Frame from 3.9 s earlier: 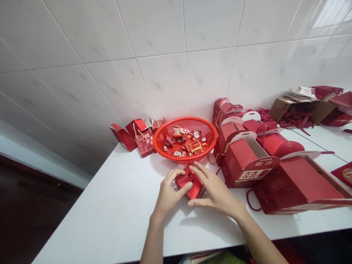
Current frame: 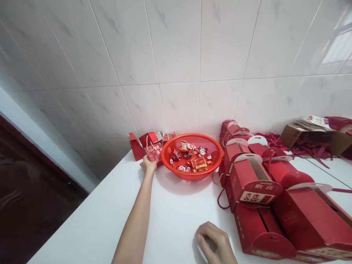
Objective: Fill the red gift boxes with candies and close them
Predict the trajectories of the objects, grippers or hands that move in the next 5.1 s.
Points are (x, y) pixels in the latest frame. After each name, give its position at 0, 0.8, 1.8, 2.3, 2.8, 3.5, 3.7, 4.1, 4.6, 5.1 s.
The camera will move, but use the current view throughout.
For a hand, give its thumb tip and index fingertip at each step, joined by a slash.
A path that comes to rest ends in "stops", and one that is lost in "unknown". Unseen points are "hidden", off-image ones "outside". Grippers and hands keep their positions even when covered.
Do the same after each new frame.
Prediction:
red gift box with gold pattern: hidden (157, 219) (199, 205) (198, 206) (200, 206) stops
right hand: (199, 233)/(198, 243) (199, 241)/(200, 213) (210, 210)/(210, 192) (211, 209)/(210, 189) (211, 215)/(204, 199) (207, 216)/(204, 200) (206, 215)/(204, 200) stops

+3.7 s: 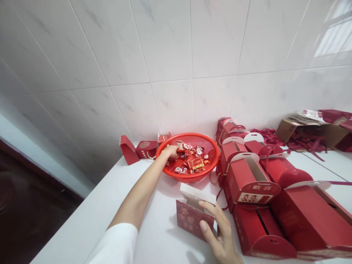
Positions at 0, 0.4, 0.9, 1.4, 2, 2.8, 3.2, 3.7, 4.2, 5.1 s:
red gift box with gold pattern: (195, 215) (195, 215) (195, 215) (196, 215) (195, 215) (202, 199) (193, 207) (193, 205) stops
handful of wrapped candies: hidden hidden hidden hidden (183, 165) (189, 150) (199, 167) (194, 182) hidden hidden
left hand: (179, 154)/(178, 151) (178, 160)/(178, 153) (178, 151)/(178, 150) (177, 166)/(176, 163) (181, 175)/(179, 168) (191, 154)/(188, 147) (204, 177)/(204, 168) (193, 187)/(197, 186) (203, 178)/(213, 176) (187, 196)/(188, 175)
right hand: (203, 222)/(200, 205) (202, 221)/(200, 205) (202, 220)/(200, 206) (202, 219)/(199, 205) (202, 219)/(199, 205) (205, 199)/(204, 190) (202, 196)/(200, 193) (198, 196)/(198, 184) (198, 196)/(199, 184) (204, 196)/(206, 184)

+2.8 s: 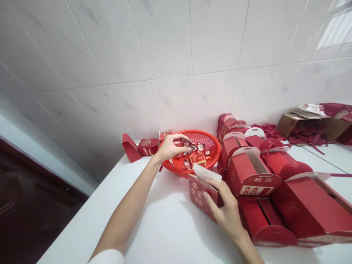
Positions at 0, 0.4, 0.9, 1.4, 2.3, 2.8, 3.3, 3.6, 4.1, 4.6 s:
red gift box with gold pattern: (204, 193) (196, 201) (196, 198) (196, 199) (197, 196) (197, 198) (196, 197) (197, 195) (203, 197) (212, 192)
handful of wrapped candies: (191, 146) (201, 161) (197, 177) hidden hidden hidden hidden hidden hidden hidden
left hand: (192, 150)/(190, 143) (206, 171)/(206, 162) (195, 181)/(200, 180) (205, 172)/(215, 170) (190, 190)/(190, 170) (187, 185)/(183, 183) (188, 181)/(182, 181) (190, 179)/(185, 171) (197, 183)/(193, 180) (209, 205)/(209, 190)
right hand: (207, 193)/(206, 184) (204, 190)/(202, 187) (201, 190)/(201, 178) (200, 190)/(201, 178) (207, 189)/(207, 178) (205, 190)/(202, 187) (200, 189)/(197, 187) (201, 190)/(196, 184) (206, 201)/(203, 189) (210, 203)/(214, 184)

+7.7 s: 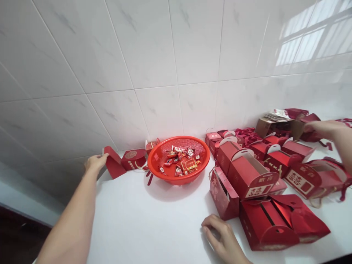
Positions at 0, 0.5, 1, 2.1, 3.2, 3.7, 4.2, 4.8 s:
red gift box with rounded flaps: (266, 224) (266, 224) (266, 224) (266, 224) (266, 224) (273, 218) (276, 215) (280, 223)
red gift box with gold pattern: (223, 194) (223, 194) (223, 194) (223, 194) (223, 194) (226, 191) (229, 188) (233, 190)
plain red tapered gift box: hidden hidden (108, 176) (171, 233) (158, 225) stops
right hand: (205, 226)/(204, 234) (205, 227)/(203, 235) (205, 228)/(204, 236) (205, 228)/(204, 236) outside (281, 233)/(296, 226) (286, 227)/(297, 220) (279, 239)/(290, 233)

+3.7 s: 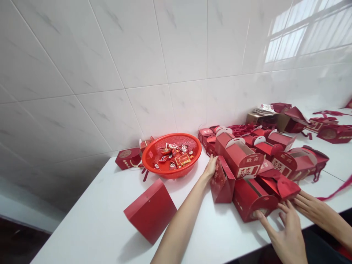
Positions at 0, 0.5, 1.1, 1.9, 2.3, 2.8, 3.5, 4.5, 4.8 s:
red gift box with gold pattern: (215, 180) (218, 178) (218, 178) (211, 175) (208, 171) (206, 161) (207, 158) stops
plain red tapered gift box: (151, 211) (151, 211) (151, 211) (151, 211) (151, 211) (155, 211) (166, 194) (168, 200) (175, 190)
right hand: (257, 209)/(271, 203) (262, 205)/(273, 199) (251, 211)/(259, 205) (217, 174)/(221, 166) (211, 169)/(217, 161) (211, 160)/(212, 151) (166, 207)/(169, 180) (180, 191)/(177, 176) (186, 185)/(179, 175)

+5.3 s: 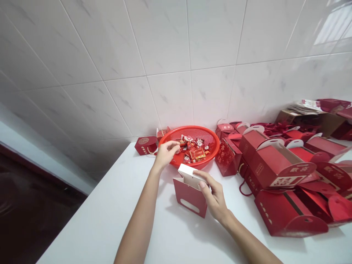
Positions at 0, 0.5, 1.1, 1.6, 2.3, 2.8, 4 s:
gold and red candy packet: (197, 154) (197, 154) (184, 141) (183, 140) (183, 138) (184, 135) (183, 142)
left hand: (181, 145)/(182, 146) (193, 162)/(196, 158) (181, 143)/(185, 140) (181, 144)/(182, 135) (181, 140)/(185, 137) (178, 138)/(185, 136) (179, 163)/(185, 159)

